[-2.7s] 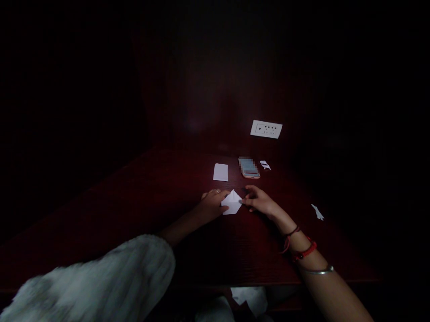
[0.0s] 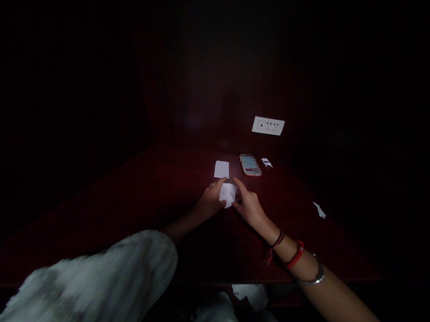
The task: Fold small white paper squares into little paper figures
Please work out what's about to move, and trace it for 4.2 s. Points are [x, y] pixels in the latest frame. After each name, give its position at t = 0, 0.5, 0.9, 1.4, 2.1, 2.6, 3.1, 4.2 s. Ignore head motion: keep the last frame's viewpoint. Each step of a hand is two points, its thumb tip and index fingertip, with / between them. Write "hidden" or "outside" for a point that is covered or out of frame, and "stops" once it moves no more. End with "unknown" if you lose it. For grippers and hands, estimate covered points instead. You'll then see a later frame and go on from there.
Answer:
left hand: [224, 201]/[227, 179] [225, 200]/[226, 179] [225, 199]/[231, 181] [220, 196]/[228, 180] [222, 194]/[224, 191] [223, 194]/[223, 190] [219, 192]/[224, 191] [222, 196]/[223, 196]
right hand: [236, 203]/[235, 178] [235, 200]/[233, 182] [235, 202]/[230, 183] [234, 203]/[228, 188] [234, 194]/[228, 192] [233, 197]/[229, 196] [235, 197]/[230, 195] [233, 199]/[229, 196]

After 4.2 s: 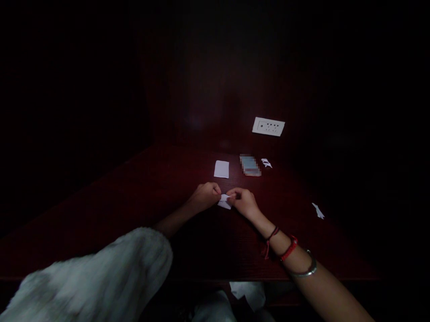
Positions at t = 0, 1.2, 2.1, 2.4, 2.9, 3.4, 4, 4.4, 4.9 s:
partly folded white paper: [224, 201] [226, 204] [227, 190] stops
left hand: [220, 196]/[221, 197] [223, 200]/[223, 192] [225, 190]/[231, 175] [225, 187]/[230, 172] [227, 187]/[231, 172] [227, 187]/[232, 173] [229, 191]/[231, 176] [227, 187]/[228, 174] [227, 191]/[226, 177]
right hand: [230, 199]/[227, 196] [231, 200]/[227, 196] [234, 190]/[230, 186] [235, 187]/[230, 184] [233, 188]/[228, 187] [232, 187]/[229, 189] [237, 187]/[233, 190] [235, 189]/[234, 190] [236, 190]/[234, 188]

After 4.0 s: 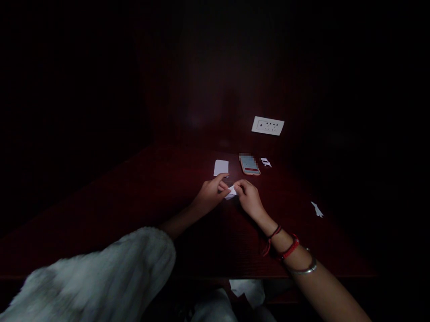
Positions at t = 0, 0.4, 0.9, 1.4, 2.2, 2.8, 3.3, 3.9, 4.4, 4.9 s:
left hand: [230, 191]/[231, 176] [228, 187]/[228, 173] [227, 190]/[227, 176] [229, 190]/[230, 176] [225, 187]/[230, 177] [224, 189]/[230, 182] [223, 193]/[228, 186] [221, 207]/[230, 206] [221, 203]/[230, 205] [222, 202]/[228, 205]
right hand: [237, 186]/[234, 189] [236, 188]/[234, 189] [236, 189]/[234, 188] [237, 188]/[236, 192] [236, 193]/[236, 194] [239, 189]/[237, 197] [235, 200]/[233, 188] [235, 205]/[230, 202] [234, 205]/[229, 201] [237, 208]/[230, 204]

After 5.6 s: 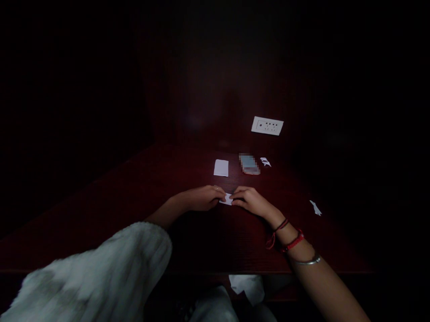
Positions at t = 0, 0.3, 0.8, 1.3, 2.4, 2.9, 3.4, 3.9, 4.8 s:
right hand: [234, 203]/[229, 199] [233, 200]/[230, 201] [235, 194]/[235, 197] [233, 193]/[234, 195] [233, 193]/[234, 194] [236, 194]/[234, 195] [233, 196]/[231, 195] [234, 199]/[229, 197] [236, 203]/[232, 202]

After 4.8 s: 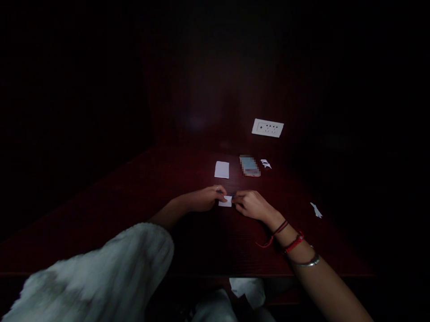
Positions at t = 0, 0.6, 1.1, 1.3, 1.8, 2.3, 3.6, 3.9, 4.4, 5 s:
right hand: [237, 205]/[232, 204] [237, 199]/[231, 200] [237, 195]/[235, 193] [236, 196]/[235, 191] [235, 193]/[234, 193] [236, 195]/[233, 196] [237, 199]/[231, 198] [240, 200]/[235, 199] [239, 201]/[232, 199] [244, 198]/[237, 198]

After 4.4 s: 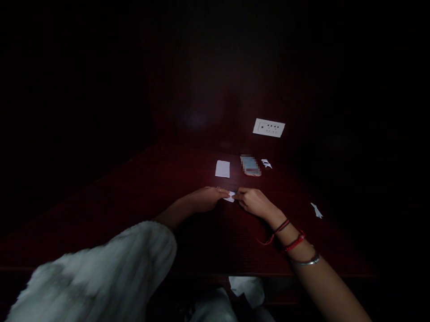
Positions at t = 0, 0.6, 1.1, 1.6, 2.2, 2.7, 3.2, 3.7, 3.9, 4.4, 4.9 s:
right hand: [240, 200]/[234, 199] [245, 198]/[238, 198] [240, 203]/[234, 197] [240, 203]/[235, 200] [238, 193]/[238, 195] [237, 193]/[239, 195] [236, 192]/[238, 194] [238, 192]/[236, 191] [241, 198]/[235, 199] [240, 203]/[232, 202] [245, 201]/[240, 201]

